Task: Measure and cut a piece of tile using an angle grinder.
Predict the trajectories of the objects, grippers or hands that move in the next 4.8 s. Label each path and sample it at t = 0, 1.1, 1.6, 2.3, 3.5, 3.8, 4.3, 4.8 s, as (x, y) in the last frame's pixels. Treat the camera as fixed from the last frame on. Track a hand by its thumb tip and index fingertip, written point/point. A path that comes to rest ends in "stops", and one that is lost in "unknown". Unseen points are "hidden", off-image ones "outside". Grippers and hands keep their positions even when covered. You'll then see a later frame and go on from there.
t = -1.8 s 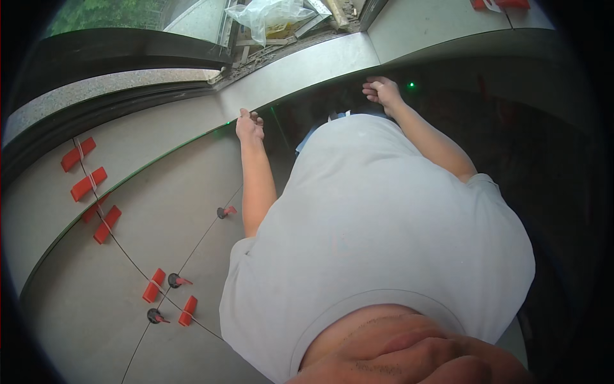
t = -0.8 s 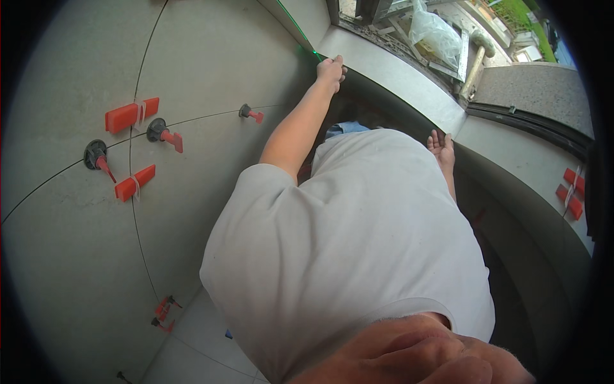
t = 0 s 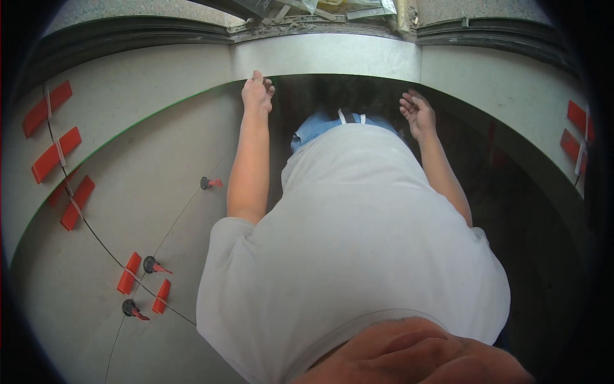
right hand: (413, 99)/(409, 93) (413, 82)/(409, 81) (412, 82)/(407, 81) (407, 81)/(404, 81) (408, 75)/(400, 71) stops

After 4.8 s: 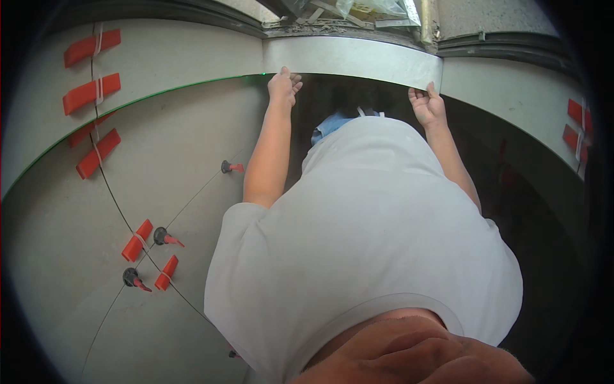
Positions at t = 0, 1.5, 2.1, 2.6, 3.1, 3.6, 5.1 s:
left hand: (284, 68)/(292, 72) (279, 67)/(284, 75) (280, 69)/(288, 77) (283, 70)/(290, 79) (294, 91)/(288, 91) (281, 75)/(264, 79) (296, 72)/(301, 74)
right hand: (431, 83)/(423, 79) (423, 92)/(420, 83) (425, 129)/(421, 126) (431, 137)/(428, 137) (432, 134)/(429, 134) (429, 101)/(423, 98) (424, 88)/(417, 89)

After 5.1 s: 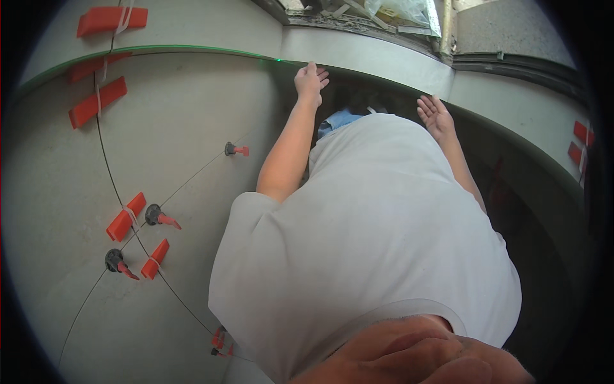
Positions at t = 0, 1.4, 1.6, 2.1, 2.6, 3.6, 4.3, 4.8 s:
long light grey tile strip: (372, 57) (396, 64) (415, 79) (440, 184) (442, 274) (498, 245) (495, 193) (497, 190)
left hand: (311, 63)/(314, 67) (306, 57)/(315, 62) (312, 54)/(327, 56) (381, 113)/(387, 114) (482, 216)/(478, 223) (508, 257)/(510, 250) (496, 196)/(496, 206) (496, 193)/(498, 203)
right hand: (434, 97)/(426, 97) (457, 116)/(459, 110) (466, 159)/(473, 149) (482, 280)/(482, 270) (428, 332)/(429, 325) (446, 256)/(436, 260) (451, 225)/(449, 228) (455, 221)/(452, 223)

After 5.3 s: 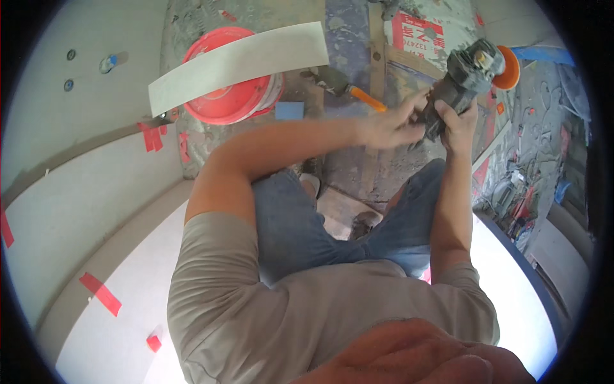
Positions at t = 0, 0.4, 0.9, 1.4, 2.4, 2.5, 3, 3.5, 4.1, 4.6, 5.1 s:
angle grinder: (463, 84) (527, 102) (428, 90) (391, 86) (356, 96) (358, 95) (356, 100) (354, 85) (352, 77) (355, 80) (352, 86)
left hand: (422, 134)/(426, 104) (391, 170)/(392, 159) (409, 149)/(393, 117) (371, 148)/(365, 117) (255, 48)/(236, 41) (255, 49)/(236, 42) (255, 50)/(236, 42) (258, 50)/(238, 40) (258, 50)/(237, 41) (257, 50)/(237, 43) (253, 50)/(237, 46)
right hand: (439, 100)/(449, 82) (536, 93)/(526, 80) (425, 87)/(428, 81) (387, 83)/(387, 87) (359, 92)/(356, 94) (359, 93)/(357, 91) (357, 100)/(357, 96) (355, 83)/(354, 87) (355, 73)/(354, 82) (356, 78)/(356, 81) (356, 85)/(356, 82)

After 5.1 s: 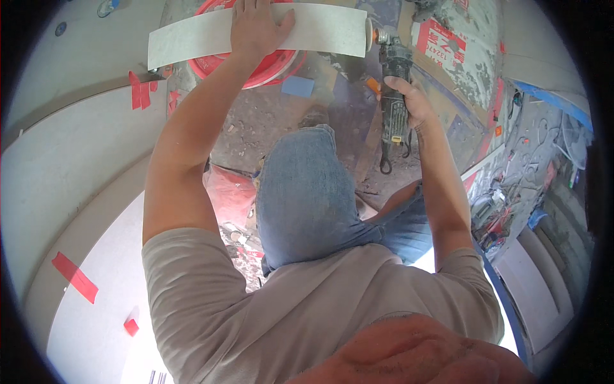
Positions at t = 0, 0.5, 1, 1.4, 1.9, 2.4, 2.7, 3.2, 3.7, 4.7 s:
long light grey tile strip: (257, 29) (257, 28) (259, 28) (259, 28) (258, 27) (259, 27) (258, 27) (258, 25) outside (281, 31)
angle grinder: (395, 84) (389, 105) (391, 90) (396, 70) (393, 85) (391, 99) (390, 95) (389, 97) (419, 145) (397, 146)
left hand: (288, 15)/(270, 6) (290, 15)/(271, 5) (293, 16)/(271, 1) (292, 16)/outside (293, 16)/(271, 0) (293, 16)/(271, 0) (292, 15)/(270, 0) (293, 18)/(267, 1) outside (278, 16)/(259, 1)
right hand: (387, 81)/(385, 77) (383, 101)/(382, 97) (384, 86)/(382, 82) (388, 67)/(384, 69) (385, 80)/(382, 81) (383, 94)/(382, 90) (383, 90)/(381, 87) (384, 94)/(381, 91) (416, 141)/(415, 139) (394, 140)/(388, 138)

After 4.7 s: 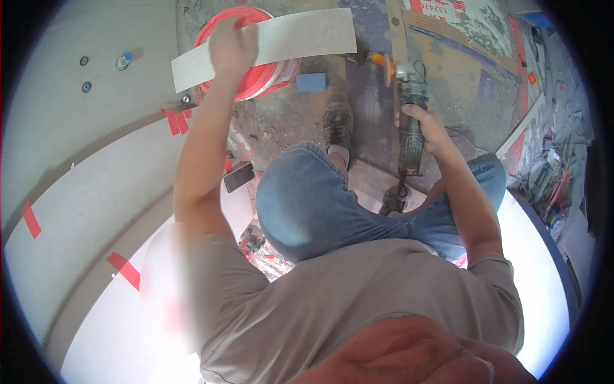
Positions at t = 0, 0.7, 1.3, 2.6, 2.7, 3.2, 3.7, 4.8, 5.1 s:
angle grinder: (413, 113) (389, 107) (392, 106) (391, 102) (391, 101) (390, 96) (390, 77) (393, 97) (393, 101)
left hand: (251, 29)/(234, 23) (268, 28)/(247, 11) (270, 27)/(249, 11) unknown
right hand: (406, 107)/(402, 107) (382, 101)/(379, 102) (385, 100)/(381, 100) (384, 97)/(381, 95) (383, 98)/(381, 95) (383, 91)/(381, 90) (381, 72)/(380, 73) (383, 94)/(384, 92) (384, 99)/(383, 99)

